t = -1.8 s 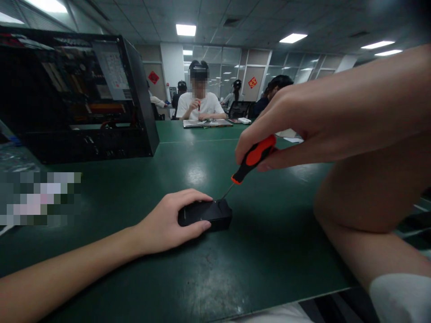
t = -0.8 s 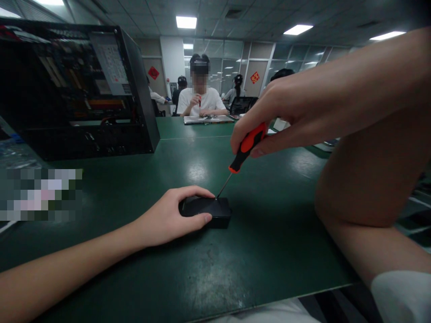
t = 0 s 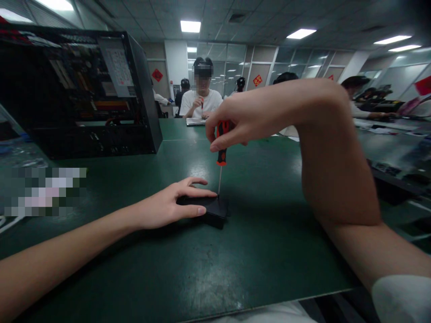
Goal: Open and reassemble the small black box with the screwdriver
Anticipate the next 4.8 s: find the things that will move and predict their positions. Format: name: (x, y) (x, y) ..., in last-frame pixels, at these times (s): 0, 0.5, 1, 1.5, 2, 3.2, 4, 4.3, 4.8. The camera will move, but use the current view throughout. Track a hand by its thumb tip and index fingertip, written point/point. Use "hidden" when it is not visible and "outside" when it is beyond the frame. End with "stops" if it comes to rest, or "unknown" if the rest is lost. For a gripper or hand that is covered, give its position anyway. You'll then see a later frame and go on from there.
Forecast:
orange and black screwdriver: (222, 151) (222, 151) (223, 154) (224, 153) (227, 155) (219, 156) (222, 165) (227, 161) (229, 159)
small black box with green circuit board: (204, 213) (207, 210) (207, 212) (204, 207) (203, 200) (199, 196) (201, 173) (207, 171) (207, 170)
flat black box lid: (204, 205) (207, 204) (206, 204) (204, 199) (203, 193) (201, 191) (201, 171) (207, 168) (204, 161)
left hand: (207, 211)/(217, 197) (223, 213)/(215, 199) (223, 211)/(217, 198) (214, 203)/(202, 169) (204, 193)/(193, 172) (209, 210)/(197, 166) (207, 184)/(198, 148) (213, 179)/(203, 146) (215, 179)/(206, 146)
right hand: (211, 150)/(217, 146) (211, 149)/(218, 144) (214, 155)/(217, 150) (218, 152)/(224, 148) (221, 156)/(228, 149) (215, 154)/(216, 155) (229, 160)/(213, 169) (224, 154)/(215, 159) (232, 171)/(215, 182)

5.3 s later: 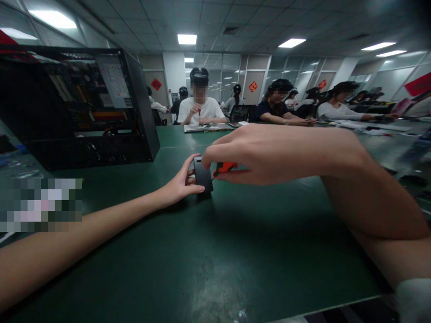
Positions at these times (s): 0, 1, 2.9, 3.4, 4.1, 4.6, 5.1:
orange and black screwdriver: (222, 168) (211, 151) hidden hidden (245, 182) (253, 176) (233, 187)
small black box with green circuit board: (202, 177) (203, 178) (206, 198) (209, 198) (209, 196) (211, 192) (209, 191)
flat black box lid: (203, 175) (204, 175) (206, 191) (208, 191) (208, 190) (209, 184) (208, 182)
left hand: (207, 188)/(200, 154) (207, 188)/(200, 155) (213, 197)/(209, 187) (214, 200)/(210, 188) (213, 195)/(213, 185) (212, 191)/(215, 180) (211, 189)/(212, 178)
right hand: (218, 175)/(214, 173) (209, 157)/(206, 150) unknown

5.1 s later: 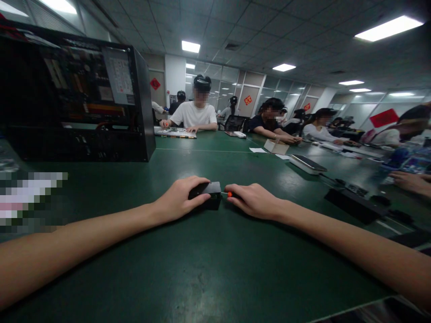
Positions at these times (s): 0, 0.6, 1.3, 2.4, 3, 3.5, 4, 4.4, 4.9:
orange and black screwdriver: (231, 195) (224, 189) (226, 189) (230, 191) (227, 194) (224, 196) stops
small black box with green circuit board: (206, 197) (203, 198) (206, 204) (204, 206) (206, 207) (274, 152) (307, 175) stops
flat black box lid: (207, 188) (204, 188) (207, 194) (192, 168) (194, 171) (201, 175) (206, 184) (215, 192) (259, 158)
left hand: (210, 196)/(211, 184) (207, 197)/(203, 188) (207, 200)/(206, 193) (192, 166)/(194, 178) (192, 162)/(200, 181) (205, 175)/(202, 180) (209, 189)/(207, 180) (221, 198)/(221, 191) (214, 190)/(214, 184)
right hand: (228, 199)/(225, 192) (227, 193)/(221, 189) (229, 194)/(222, 190) (229, 198)/(225, 192) (208, 222)/(202, 193) (272, 157)/(272, 146) (280, 161)/(284, 160) (219, 214)/(210, 200) (261, 166)/(253, 158)

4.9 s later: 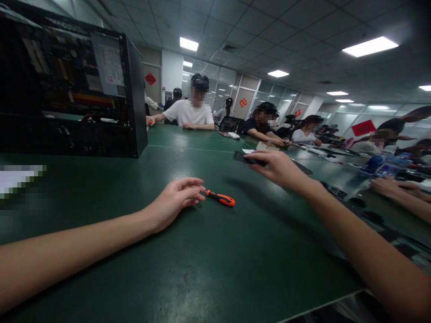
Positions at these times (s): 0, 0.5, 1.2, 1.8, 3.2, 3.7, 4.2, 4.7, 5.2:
flat black box lid: (251, 159) (295, 166) (294, 167) (293, 168) (295, 171) (299, 171) stops
small closed black box: (330, 207) (330, 207) (330, 207) (330, 207) (330, 207) (330, 207) (332, 201) (199, 198) (198, 193)
left hand: (204, 189)/(205, 183) (209, 193)/(208, 193) (209, 195)/(208, 198) (211, 197)/(210, 201) (212, 198)/(210, 203) (207, 190)/(207, 196) (194, 176)/(196, 186) (198, 190)/(199, 178) (198, 199)/(199, 187)
right hand: (252, 167)/(244, 159) (296, 173)/(299, 171) (292, 175)/(294, 171) (287, 173)/(288, 169) (291, 171)/(293, 169) (309, 173)/(316, 179) (323, 191)/(331, 196) (205, 209)/(211, 203) (202, 205)/(202, 186)

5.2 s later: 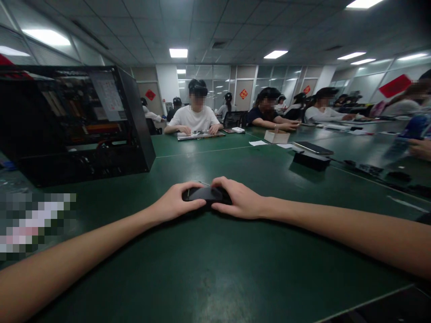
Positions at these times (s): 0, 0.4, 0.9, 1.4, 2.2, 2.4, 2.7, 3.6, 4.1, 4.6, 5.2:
orange and black screwdriver: (203, 184) (203, 184) (203, 184) (203, 184) (203, 184) (203, 184) (203, 184) (203, 184) (203, 184) (219, 199) (245, 188)
small closed black box: (205, 196) (204, 196) (204, 195) (203, 195) (206, 198) (206, 198) (206, 199) (199, 187) (199, 193) (189, 186) (195, 186)
left hand: (207, 202)/(207, 190) (206, 204)/(204, 192) (205, 203)/(205, 189) (204, 196)/(205, 187) (208, 194)/(208, 187) (207, 193)/(207, 187) (207, 193)/(208, 189) (200, 182)/(194, 173) (212, 195)/(209, 184) (201, 181)/(195, 177) (206, 187)/(200, 179)
right hand: (213, 207)/(210, 188) (210, 204)/(208, 187) (210, 202)/(206, 188) (211, 202)/(206, 184) (210, 199)/(204, 187) (211, 197)/(203, 187) (211, 197)/(203, 188) (211, 190)/(206, 187) (211, 213)/(208, 192) (216, 210)/(211, 192) (250, 198)/(247, 189)

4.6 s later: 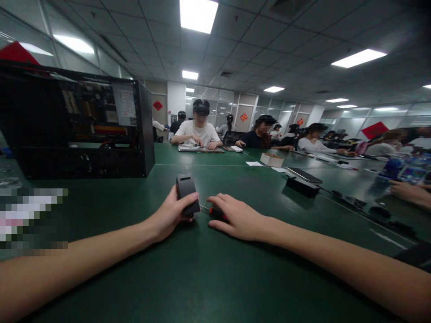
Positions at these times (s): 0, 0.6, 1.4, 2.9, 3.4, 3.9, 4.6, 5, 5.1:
orange and black screwdriver: (215, 213) (245, 200) (231, 202) (237, 215) (234, 214) (237, 224) (238, 221) stops
small closed black box: (188, 196) (193, 196) (196, 200) (201, 203) (199, 201) stops
left hand: (201, 192)/(194, 188) (205, 199)/(199, 190) (206, 201)/(202, 191) (210, 208)/(206, 195) (209, 205)/(205, 195) (207, 200)/(201, 194) stops
right hand: (211, 224)/(208, 205) (247, 213)/(246, 204) (239, 213)/(239, 207) (240, 229)/(236, 227) (244, 229)/(236, 231) (246, 234)/(241, 240) (244, 230)/(233, 232) stops

